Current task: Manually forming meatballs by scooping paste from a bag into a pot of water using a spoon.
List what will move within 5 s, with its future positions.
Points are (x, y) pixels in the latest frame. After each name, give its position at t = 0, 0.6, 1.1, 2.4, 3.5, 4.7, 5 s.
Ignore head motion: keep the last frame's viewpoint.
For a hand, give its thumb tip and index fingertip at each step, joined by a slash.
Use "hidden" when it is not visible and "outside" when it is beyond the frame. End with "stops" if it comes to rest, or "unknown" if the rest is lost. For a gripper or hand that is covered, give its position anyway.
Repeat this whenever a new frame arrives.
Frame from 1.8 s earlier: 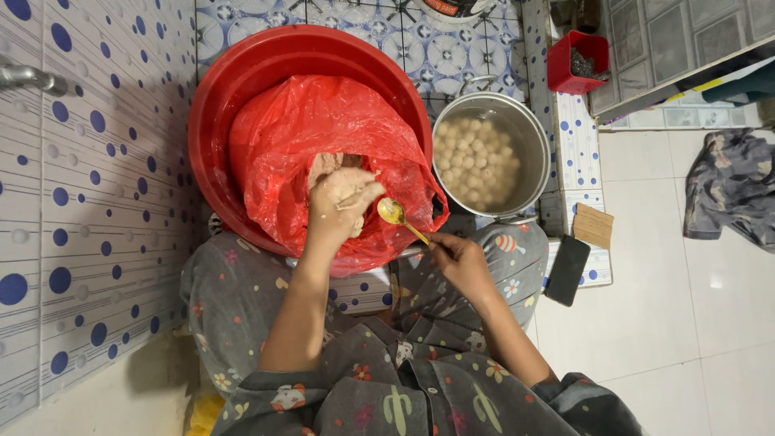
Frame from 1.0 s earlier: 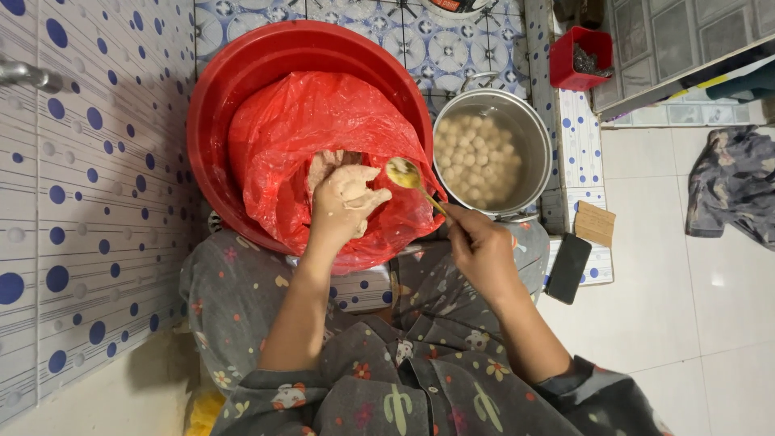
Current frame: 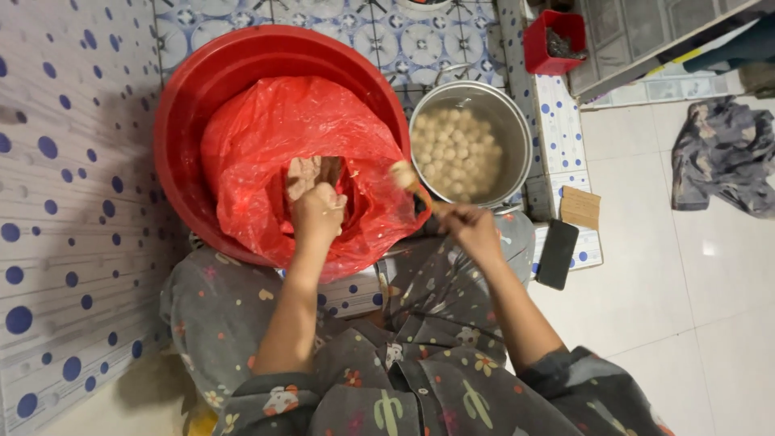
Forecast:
gold spoon: (420, 193) (455, 173) (390, 223) (446, 176) (446, 179) (379, 185) (352, 191)
handful of meat paste: (325, 200) (323, 195) (336, 180) (312, 192) (327, 197) stops
left hand: (339, 195)/(335, 202) (344, 187)/(329, 203) (384, 200)/(375, 190) (339, 189)/(330, 183) (350, 191)/(337, 184) (362, 198)/(345, 190) (348, 187)/(341, 196)
right hand: (445, 219)/(437, 210) (467, 201)/(461, 190) (409, 231)/(399, 227) (457, 205)/(456, 195) (458, 208)/(456, 198) (419, 215)/(405, 201) (394, 218)/(377, 207)

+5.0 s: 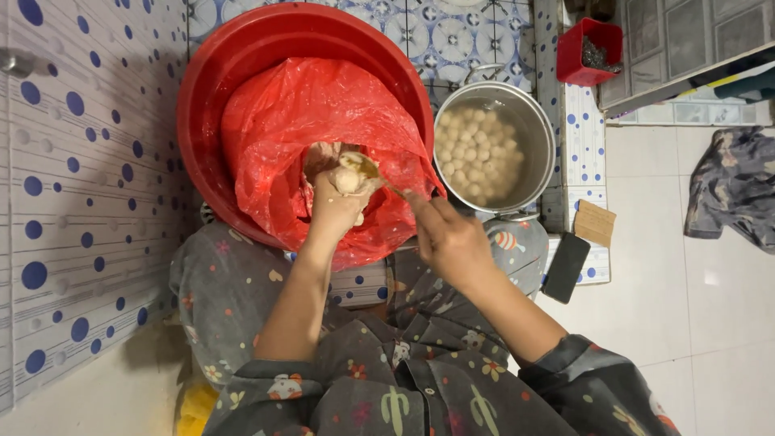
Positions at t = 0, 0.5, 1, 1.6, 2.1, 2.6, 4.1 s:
gold spoon: (381, 180) (428, 186) (470, 146) (458, 149) (489, 129) (445, 170) (416, 209)
handful of meat paste: (346, 187) (345, 184) (346, 179) (346, 178) (344, 177) stops
pale meatball: (346, 180) (411, 168) hidden hidden hidden hidden hidden
left hand: (374, 176)/(365, 185) (358, 184)/(355, 186) (361, 181)/(356, 186) (364, 180)/(356, 188) (366, 177)/(356, 186) (368, 176)/(351, 180) (357, 170)/(349, 168)
right hand: (420, 211)/(405, 199) (451, 214)/(443, 207) (480, 172)/(477, 164) (472, 167)/(469, 161) (499, 166)/(496, 149) (470, 202)/(464, 188) (442, 232)/(437, 225)

